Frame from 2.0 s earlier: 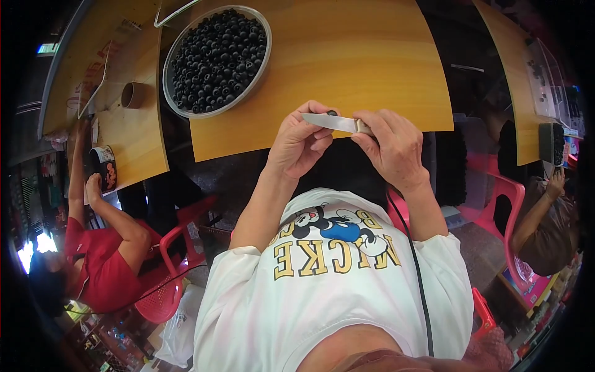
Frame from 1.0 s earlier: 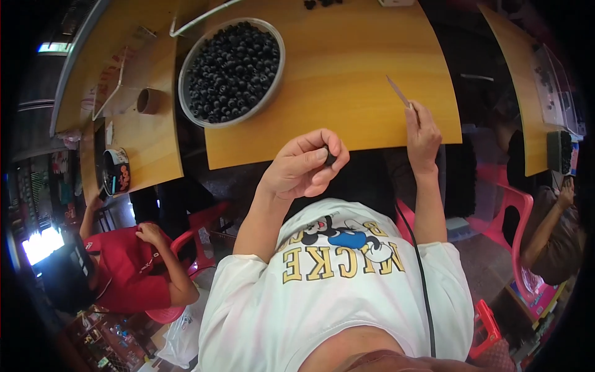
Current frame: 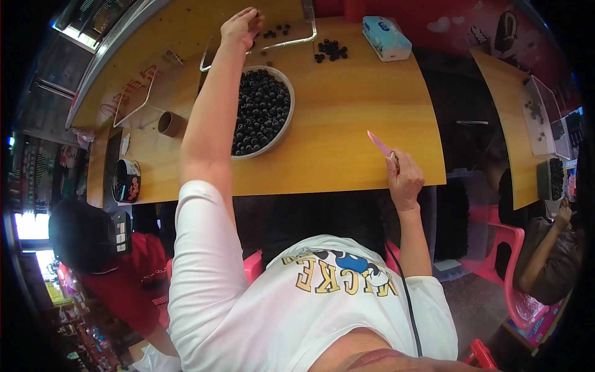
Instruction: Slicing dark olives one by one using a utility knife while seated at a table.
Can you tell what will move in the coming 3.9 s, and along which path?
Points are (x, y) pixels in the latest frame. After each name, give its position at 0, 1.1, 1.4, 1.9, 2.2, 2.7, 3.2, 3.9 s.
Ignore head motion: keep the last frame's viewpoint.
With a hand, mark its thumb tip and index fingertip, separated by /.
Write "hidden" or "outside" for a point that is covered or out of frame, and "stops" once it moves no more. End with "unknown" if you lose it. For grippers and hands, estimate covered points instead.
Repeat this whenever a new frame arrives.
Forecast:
small utility knife: (383, 148) (346, 185) (352, 188) (346, 183) (346, 183) (350, 186) (398, 145) (381, 145)
dark olive: hidden (354, 169) (346, 167) (347, 174) (350, 174) (352, 178) (337, 172) hidden
left hand: (250, 12)/(251, 11) (344, 167)/(346, 164) (338, 165)/(343, 164) (338, 169)/(344, 168) (339, 169)/(345, 168) (343, 173)/(349, 173) (328, 167)/(337, 163) (259, 69)/(257, 61)
right hand: (388, 156)/(394, 151) (359, 180)/(358, 166) (356, 186)/(364, 174) (356, 193)/(365, 175) (356, 192)/(365, 175) (360, 195)/(367, 178) (406, 158)/(408, 151) (388, 153)/(391, 146)

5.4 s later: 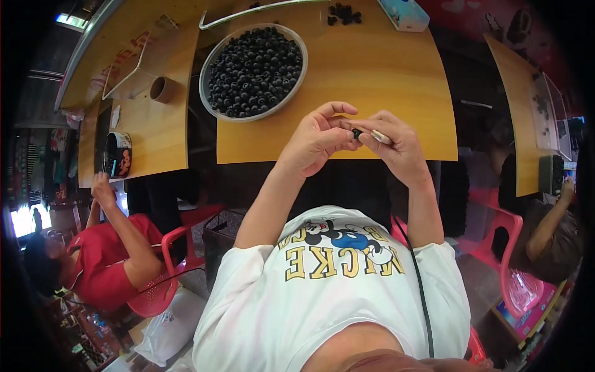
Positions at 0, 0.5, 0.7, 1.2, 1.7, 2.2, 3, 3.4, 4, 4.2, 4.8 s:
small utility knife: (374, 134) (379, 134) (367, 133) (357, 151) (359, 148) (408, 116) (350, 155) (349, 165) (347, 156) stops
left hand: (348, 134)/(353, 110) (353, 139)/(358, 126) (350, 131)/(357, 126) (344, 129)/(351, 124) (347, 139)/(352, 133) (346, 141)/(350, 133) (340, 142)/(341, 133) (347, 144)/(351, 137) (339, 139)/(342, 132) stops
right hand: (361, 138)/(355, 120) (363, 145)/(360, 130) (363, 137)/(363, 123) (365, 154)/(372, 140) (370, 159)/(380, 143) (413, 129)/(416, 122) (361, 149)/(360, 133) (368, 152)/(364, 139) (359, 166)/(370, 148) stops

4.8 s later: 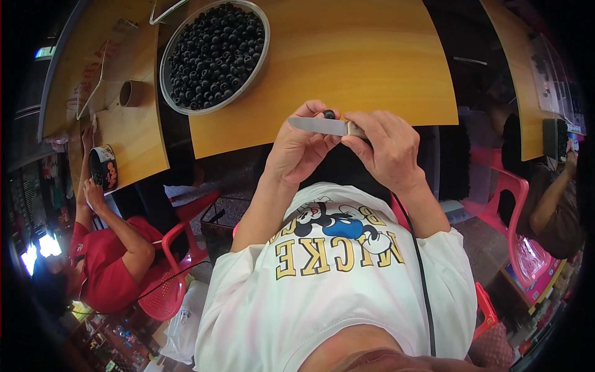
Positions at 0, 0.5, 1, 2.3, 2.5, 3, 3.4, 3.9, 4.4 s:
small utility knife: (327, 126) (389, 84) (385, 89) (355, 114) (343, 118) (330, 130) (334, 130) (386, 77) (380, 81)
dark olive: hidden hidden hidden (346, 106) (336, 108) (334, 117) (333, 119) (326, 123) hidden
left hand: (319, 114)/(322, 107) (314, 112)/(321, 103) (250, 90)/(261, 85) (335, 107)/(342, 104) (323, 110)/(332, 101) (321, 113)/(325, 110) (324, 117)/(323, 113) (316, 119)/(329, 109) outside
right hand: (342, 138)/(354, 117) (398, 97)/(402, 90) (395, 97)/(397, 90) (348, 118)/(341, 99) (348, 126)/(348, 100) (346, 141)/(356, 119) (350, 142)/(359, 119) (399, 93)/(402, 87) (388, 91)/(394, 82)

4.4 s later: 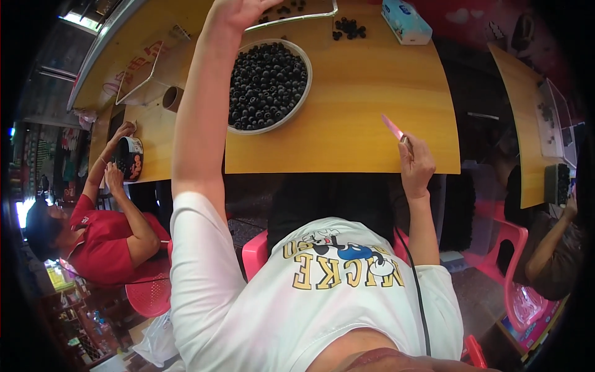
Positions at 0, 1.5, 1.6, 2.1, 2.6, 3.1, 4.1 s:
small utility knife: (397, 133) (362, 162) (356, 166) (357, 162) (357, 165) (401, 129) (409, 146)
dark olive: hidden (353, 141) (353, 142) (356, 152) (356, 155) (345, 156) hidden
left hand: outside (343, 142)/(350, 135) (344, 144)/(351, 137) (343, 151)/(354, 145) (344, 153)/(356, 148) (335, 150)/(348, 148) (330, 114)/(337, 108)
right hand: (402, 141)/(408, 135) (373, 172)/(381, 152) (368, 175)/(377, 155) (368, 173)/(377, 154) (370, 173)/(376, 156) (409, 141)/(413, 134) (400, 150)/(402, 139)

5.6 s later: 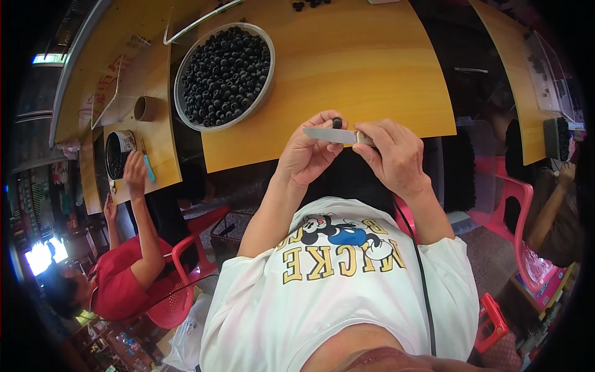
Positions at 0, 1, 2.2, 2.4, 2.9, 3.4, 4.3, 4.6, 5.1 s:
small utility knife: (339, 136) (394, 95) (379, 101) (374, 101) (379, 104) (355, 129) (339, 142) (337, 139) (340, 146)
dark olive: (337, 123) (329, 124) (188, 7) hidden hidden hidden hidden hidden hidden
dark olive: hidden hidden hidden hidden hidden (336, 114) (337, 124) (340, 126) (339, 136)
left hand: (326, 119)/(335, 116) (322, 125)/(329, 117) outside outside (240, 65)/(237, 58) (327, 117)/(332, 107) (325, 121)/(333, 114) (327, 124)/(335, 118) (330, 134)/(333, 127)
right hand: (355, 144)/(363, 127) (407, 108)/(409, 103) (391, 110)/(395, 104) (386, 111)/(390, 105) (391, 111)/(394, 106) (362, 128)/(358, 111) (350, 152)/(360, 131) (351, 148)/(360, 129) (358, 149)/(364, 132)

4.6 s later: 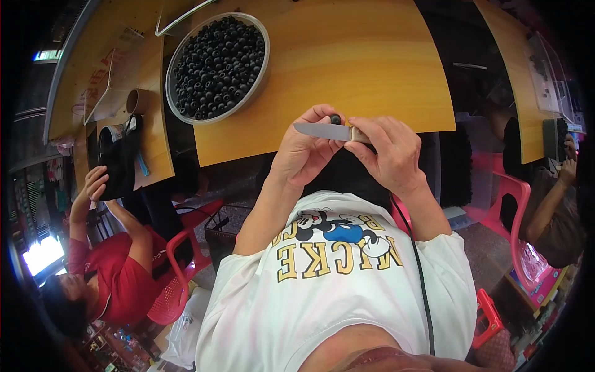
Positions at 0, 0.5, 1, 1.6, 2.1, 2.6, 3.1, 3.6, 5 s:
small utility knife: (333, 132) (336, 140) (380, 89) (388, 93) (389, 92) (348, 125) (338, 142) (338, 134) (340, 141)
dark olive: (336, 119) (335, 129) (323, 123) hidden hidden hidden hidden hidden (319, 128)
dark olive: hidden hidden hidden hidden hidden (331, 112) (335, 115) (338, 122) (333, 130)
left hand: (322, 117)/(331, 111) (325, 127)/(329, 120) (314, 121)/(329, 114) (229, 68)/(234, 58) (235, 67)/(236, 57) (324, 113)/(328, 102) (324, 116)/(331, 109) (323, 123)/(331, 115) (325, 134)/(328, 126)
right hand: (347, 142)/(358, 122) (355, 143)/(361, 126) (392, 101)/(395, 94) (396, 105)/(390, 102) (399, 104)/(392, 99) (358, 130)/(358, 109) (348, 149)/(353, 119) (351, 144)/(358, 115) (359, 138)/(363, 116)

